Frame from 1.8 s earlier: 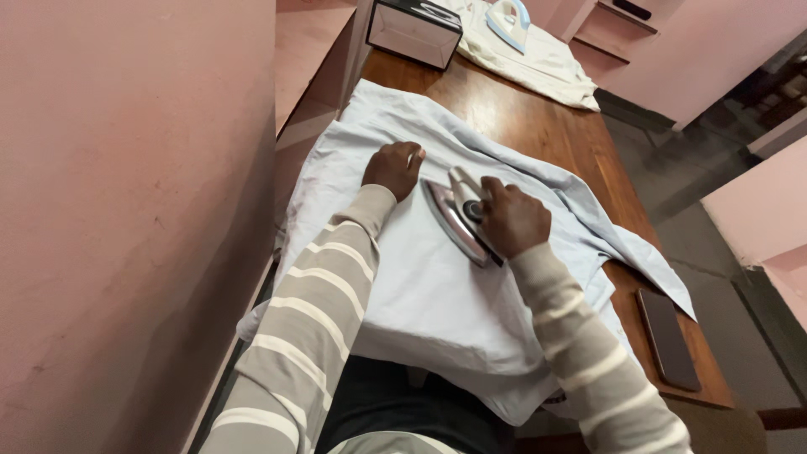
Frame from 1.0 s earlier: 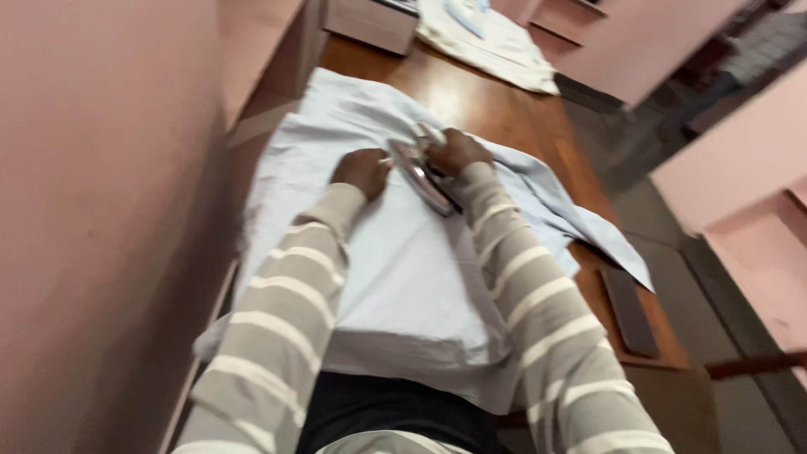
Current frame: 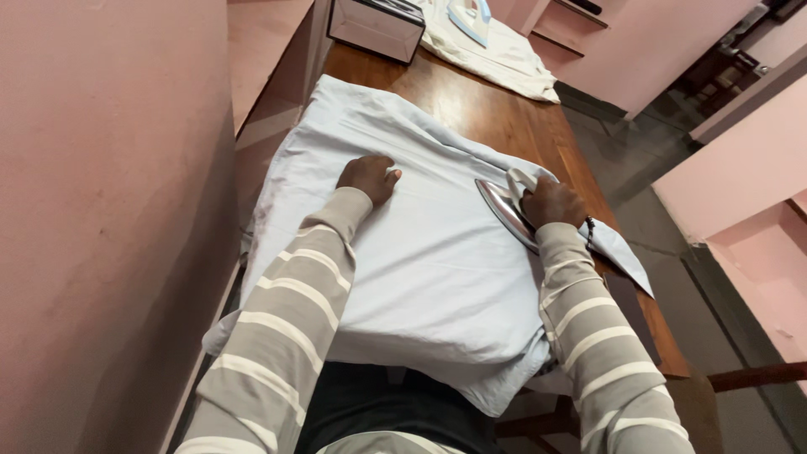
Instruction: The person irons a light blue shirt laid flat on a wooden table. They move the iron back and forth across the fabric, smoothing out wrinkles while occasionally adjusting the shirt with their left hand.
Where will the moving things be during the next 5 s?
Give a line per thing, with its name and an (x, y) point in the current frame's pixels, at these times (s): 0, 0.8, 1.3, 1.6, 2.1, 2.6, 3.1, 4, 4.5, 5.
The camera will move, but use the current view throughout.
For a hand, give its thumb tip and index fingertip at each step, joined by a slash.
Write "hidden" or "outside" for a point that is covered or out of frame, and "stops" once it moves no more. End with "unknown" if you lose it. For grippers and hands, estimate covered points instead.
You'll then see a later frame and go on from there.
silver corded clothes iron: (517, 212) (499, 213) (426, 261) (403, 300) (457, 207) (459, 202) (429, 207) (434, 191) (493, 281) (532, 278)
left hand: (397, 172)/(389, 167) (393, 168)/(388, 162) (396, 158)/(391, 164) (396, 157)/(391, 164) (395, 158)/(389, 169) (396, 155)/(390, 161) (395, 154)/(388, 164) (394, 161)/(385, 164) (396, 166)/(387, 164) (397, 168)/(387, 162)
right hand: (531, 191)/(540, 187) (510, 190)/(522, 186) (433, 241)/(447, 234) (408, 275)/(430, 276) (468, 189)/(480, 188) (469, 185)/(482, 181) (437, 187)/(451, 182) (446, 174)/(445, 152) (507, 251)/(520, 251) (545, 254)/(560, 252)

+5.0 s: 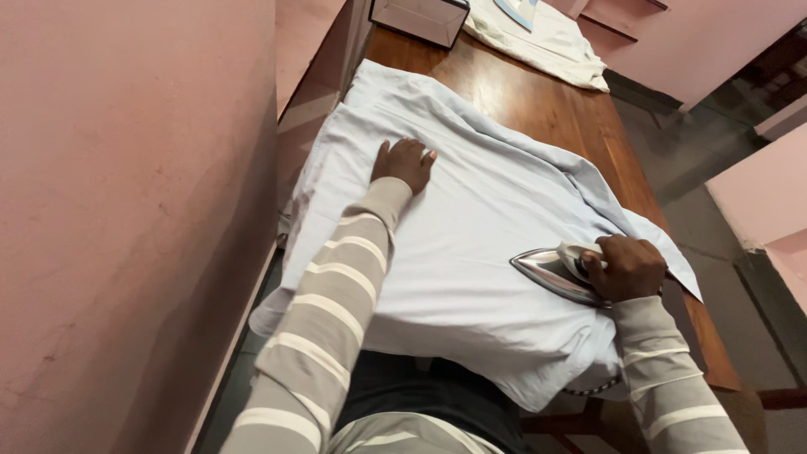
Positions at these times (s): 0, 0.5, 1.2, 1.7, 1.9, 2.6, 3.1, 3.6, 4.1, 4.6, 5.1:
silver corded clothes iron: (567, 272) (602, 248) (459, 263) (471, 209) (486, 184) (461, 206) (467, 156) (479, 150) (445, 168) (434, 222) (432, 298)
left hand: (433, 153)/(422, 147) (444, 155)/(426, 150) (399, 108)/(398, 114) (424, 121)/(420, 126) (432, 131)/(426, 134) (424, 114)/(416, 119) (434, 125)/(421, 124) (432, 125)/(424, 128) (415, 103)/(414, 115) (429, 113)/(412, 134) (424, 137)/(413, 134)
right hand: (583, 248)/(600, 248) (619, 222)/(639, 234) (461, 240)/(490, 242) (479, 180)/(497, 188) (496, 150)/(513, 158) (474, 180)/(481, 164) (475, 127)/(491, 127) (486, 121)/(500, 121) (450, 142)/(458, 125) (438, 206)/(440, 177) (433, 278)/(433, 243)

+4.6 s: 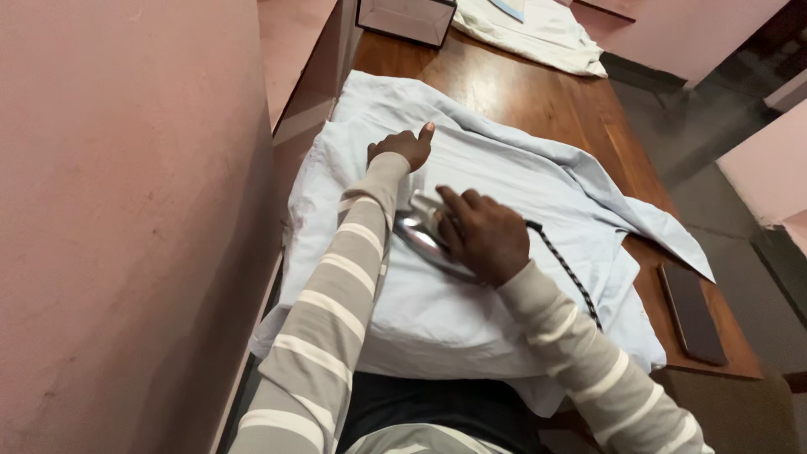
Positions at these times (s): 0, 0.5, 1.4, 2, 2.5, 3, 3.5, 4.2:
silver corded clothes iron: (438, 236) (439, 314) (559, 214) (542, 319) (535, 291) (555, 212) (530, 217) (455, 247)
left hand: (428, 125)/(412, 145) (424, 148)/(413, 146) (422, 159)/(412, 150) (423, 158)/(412, 147) (426, 156)/(414, 144) (426, 157)/(415, 146) (424, 150)/(412, 142) (423, 138)/(412, 137)
right hand: (441, 219)/(440, 189) (439, 293)/(437, 258) (569, 186)/(584, 183) (550, 301)/(563, 293) (546, 266)/(565, 262) (561, 174)/(584, 183) (535, 182)/(551, 184) (456, 218)/(474, 212)

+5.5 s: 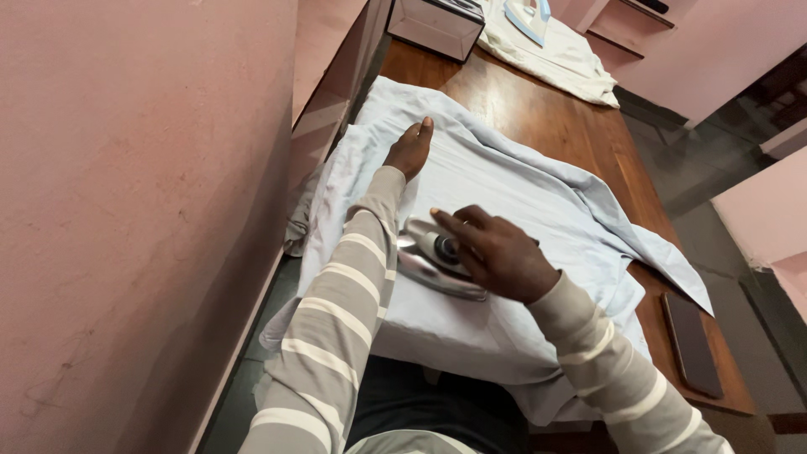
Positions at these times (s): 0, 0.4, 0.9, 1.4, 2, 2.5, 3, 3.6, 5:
silver corded clothes iron: (440, 259) (444, 218) (474, 159) (458, 178) (425, 195) (429, 143) (441, 143) (526, 175) (515, 257)
left hand: (428, 119)/(422, 126) (424, 107)/(420, 112) (439, 126)/(429, 128) (433, 122)/(409, 116) (397, 104)/(381, 106) (386, 106)/(379, 108) (389, 106)/(385, 105) (394, 109)/(387, 106) (436, 123)/(407, 123)
right hand: (458, 249)/(433, 212) (455, 199)/(459, 180) (487, 142)/(494, 129) (471, 166)/(475, 142) (445, 216)/(444, 179) (435, 151)/(440, 120) (445, 149)/(458, 126) (557, 184)/(560, 161) (557, 234)/(545, 218)

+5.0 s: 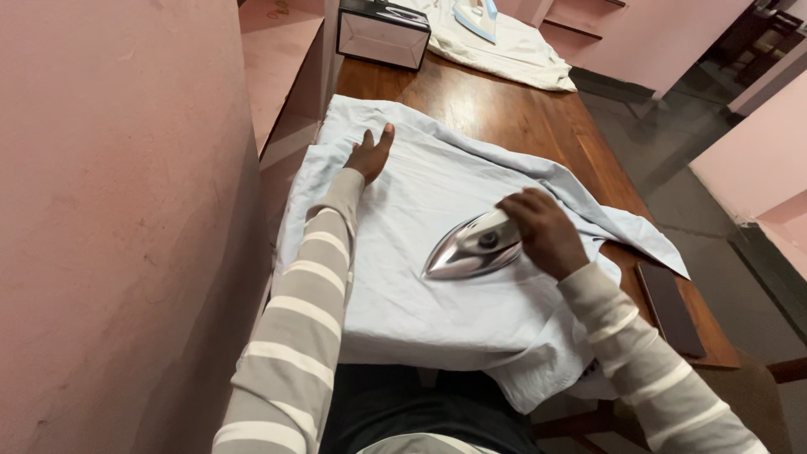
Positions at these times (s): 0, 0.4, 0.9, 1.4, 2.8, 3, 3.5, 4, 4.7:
silver corded clothes iron: (479, 245) (428, 296) (528, 227) (491, 216) (477, 211) (509, 218) (500, 221) (438, 188) (434, 210)
left hand: (391, 128)/(366, 131) (404, 148)/(376, 134) (400, 145)/(377, 133) (404, 142)/(388, 135) (397, 142)/(389, 142) (397, 143)/(390, 143) (401, 140)/(394, 142) (397, 141)/(391, 147) (389, 136)/(385, 145)
right hand: (515, 216)/(501, 203) (473, 253)/(446, 245) (573, 224)/(561, 192) (536, 213)/(525, 181) (481, 191)/(496, 190) (517, 196)/(529, 196) (509, 203)/(520, 203) (427, 174)/(449, 162) (421, 181)/(429, 183)

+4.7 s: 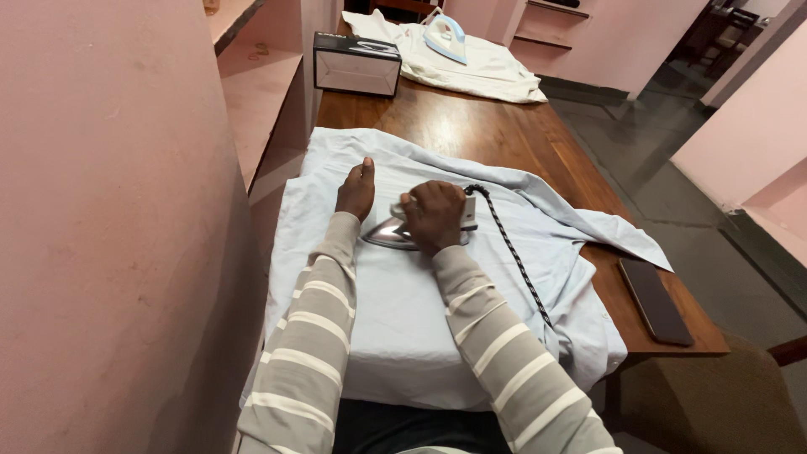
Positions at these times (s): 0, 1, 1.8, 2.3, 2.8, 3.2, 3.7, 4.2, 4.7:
silver corded clothes iron: (419, 224) (490, 218) (415, 222) (405, 238) (419, 312) (410, 270) (427, 197) (476, 204) (474, 210)
right hand: (402, 198)/(411, 199) (486, 185)/(541, 188) (397, 215)/(413, 189) (398, 222)/(403, 205) (424, 294)/(428, 280) (404, 249)/(411, 240) (426, 178)/(434, 164) (477, 184)/(490, 177) (466, 197)/(486, 184)

